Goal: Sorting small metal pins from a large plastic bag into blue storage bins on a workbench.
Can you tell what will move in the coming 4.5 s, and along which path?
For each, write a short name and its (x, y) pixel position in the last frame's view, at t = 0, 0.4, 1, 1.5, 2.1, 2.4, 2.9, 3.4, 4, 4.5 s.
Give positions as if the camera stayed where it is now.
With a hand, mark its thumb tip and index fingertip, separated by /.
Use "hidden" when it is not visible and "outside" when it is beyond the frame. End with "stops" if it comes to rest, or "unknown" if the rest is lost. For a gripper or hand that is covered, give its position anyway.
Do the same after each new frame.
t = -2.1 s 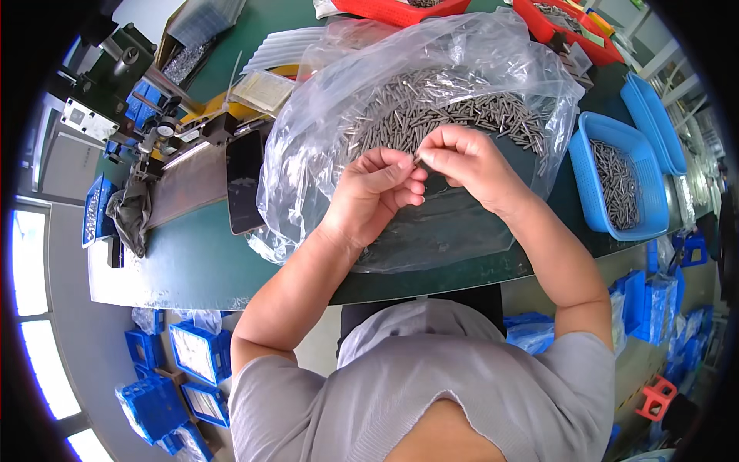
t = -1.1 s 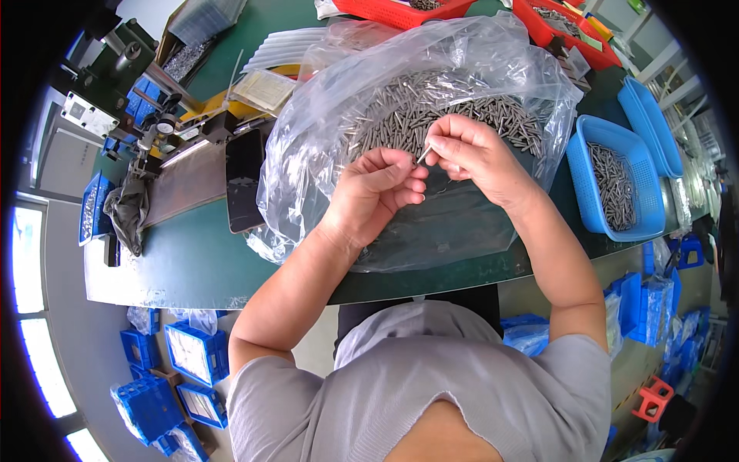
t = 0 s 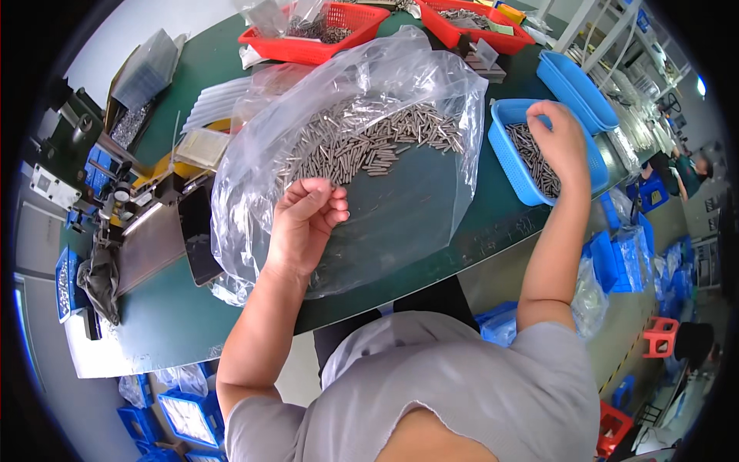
small metal ring gauge: (331, 188) (329, 185) (333, 182) (346, 192) (348, 194) (332, 184) (336, 186) (345, 191) stops
left hand: (322, 187)/(327, 185) (318, 183)/(322, 182) (320, 182)/(326, 181) (335, 188)/(344, 190) (339, 192)/(348, 195) (320, 184)/(329, 184) (323, 186)/(329, 185) (332, 188)/(342, 187) (334, 190)/(341, 194) (332, 188)/(337, 194)
right hand: (533, 115)/(534, 113) (408, 164)/(403, 152) (379, 190)/(378, 182) (367, 182)/(362, 179) (352, 192)/(356, 186) (380, 130)/(374, 136) (359, 190)/(361, 183) (356, 168)/(353, 172) (355, 174)/(354, 174) (356, 163)/(352, 169)

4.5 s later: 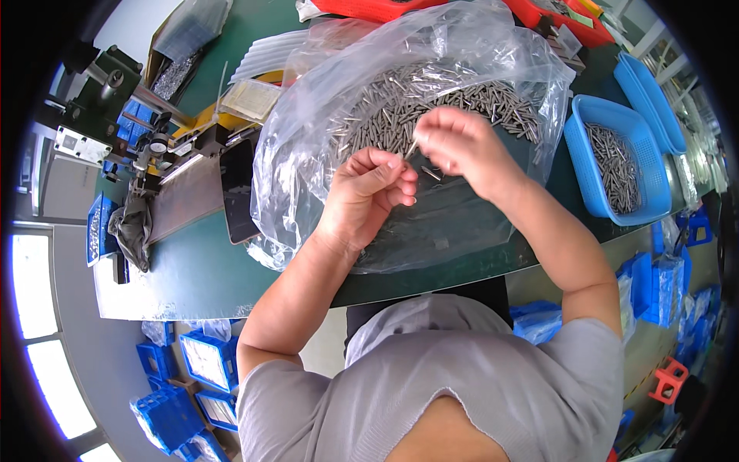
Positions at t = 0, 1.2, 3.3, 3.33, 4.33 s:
small metal ring gauge: (404, 161) (409, 161) (407, 164) (407, 164) (388, 153)
left hand: (393, 158)/(397, 164) (395, 157)/(405, 160) (394, 156)/(405, 161) (394, 157)/(405, 162) (375, 148)/(383, 152)
right hand: (423, 134)/(418, 140) (424, 141)/(420, 142) (427, 152)/(433, 152) (427, 152)/(433, 152) (428, 169)/(436, 159)

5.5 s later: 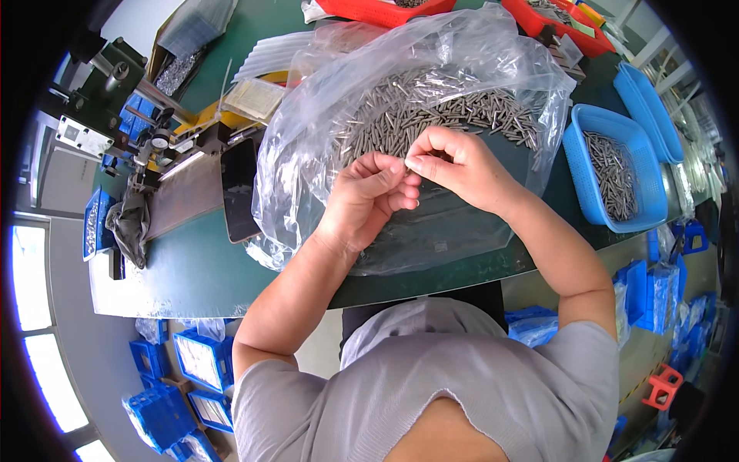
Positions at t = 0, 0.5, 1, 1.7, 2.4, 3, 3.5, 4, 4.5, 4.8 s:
small metal ring gauge: (406, 166) (396, 168) (389, 158) (376, 146) (373, 150) (380, 157) (394, 166) (399, 209) (399, 223) (398, 224)
small metal pin: hidden hidden hidden hidden hidden hidden (411, 157) (402, 199) (404, 215) (402, 216)
left hand: (392, 164)/(402, 166) (387, 163)/(392, 166) (378, 153)/(387, 155) (367, 143)/(370, 145) (361, 147)/(368, 149) (368, 152)/(377, 154) (379, 162)/(390, 161) (389, 206)/(398, 209) (386, 217)/(395, 219) (386, 221)/(394, 224)
right hand: (414, 163)/(414, 162) (623, 137)/(627, 139) (488, 116)/(497, 106) (402, 152)/(414, 129) (408, 183)/(406, 172) (419, 145)/(416, 154) (427, 149)/(421, 152) (414, 191)/(414, 190) (413, 210)/(421, 204) (412, 214)/(419, 206)

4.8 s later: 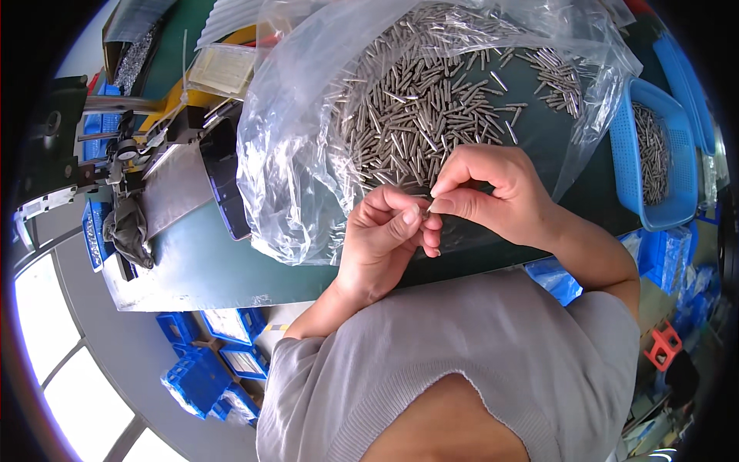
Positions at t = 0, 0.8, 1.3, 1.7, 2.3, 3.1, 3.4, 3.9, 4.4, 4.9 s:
small metal pin: hidden hidden hidden hidden hidden (455, 163) (436, 200) (437, 205) (508, 123) hidden
right hand: (440, 205)/(448, 194) (499, 116)/(495, 114) (459, 144)/(470, 134) (441, 193)/(446, 184) (457, 176)/(461, 175) (464, 155)/(464, 151) (450, 187)/(447, 185) (449, 201)/(452, 195) (511, 97)/(498, 106) (448, 161)/(456, 152)

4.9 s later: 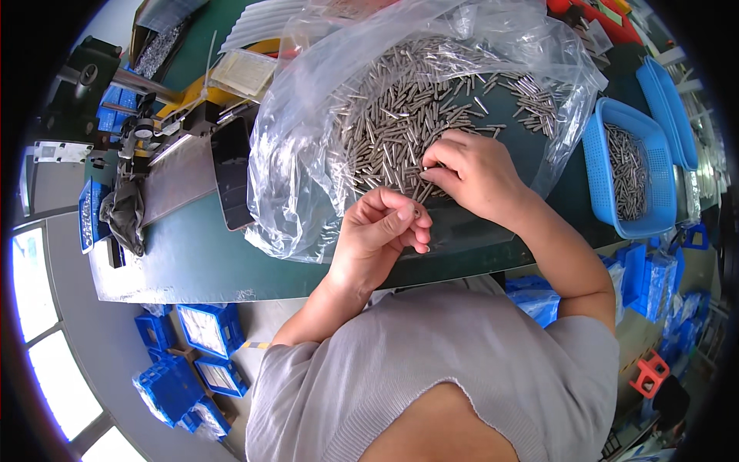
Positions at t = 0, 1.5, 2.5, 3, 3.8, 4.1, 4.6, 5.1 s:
right hand: (432, 173)/(440, 165) (427, 190)/(429, 185) (427, 171)/(432, 163) (425, 193)/(431, 188) (433, 178)/(437, 171) (442, 185)/(441, 171) (434, 184)/(431, 181) (431, 198)/(434, 195)

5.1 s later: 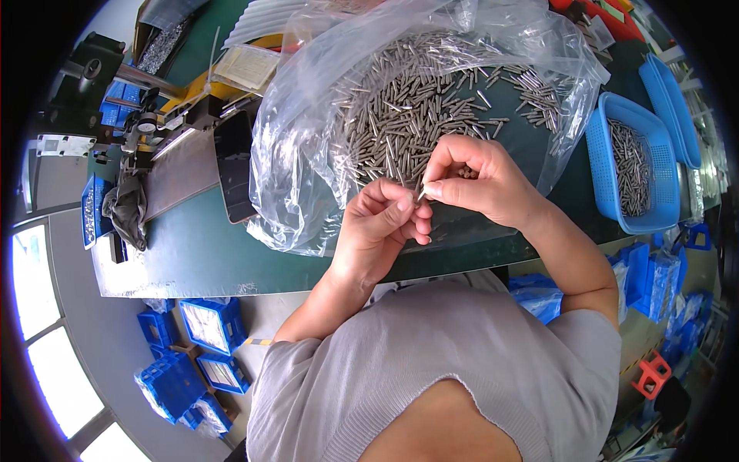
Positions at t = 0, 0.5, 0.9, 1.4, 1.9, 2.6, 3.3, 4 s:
small metal ring gauge: (416, 201) (416, 200) (414, 197) (415, 198) (416, 200) (411, 197) (415, 199) (401, 205)
small metal pin: (421, 195) (439, 165) hidden hidden hidden hidden hidden hidden
small metal pin: hidden hidden hidden (435, 172) (422, 194) hidden hidden hidden
small metal pin: hidden hidden hidden hidden hidden hidden (423, 194) (559, 126)
right hand: (434, 191)/(437, 187) (453, 150)/(448, 150) (449, 163)/(454, 157) (444, 161)/(444, 157) (432, 184)/(431, 184) (453, 164)/(449, 159) (436, 184)/(441, 182) (577, 125)/(581, 129)

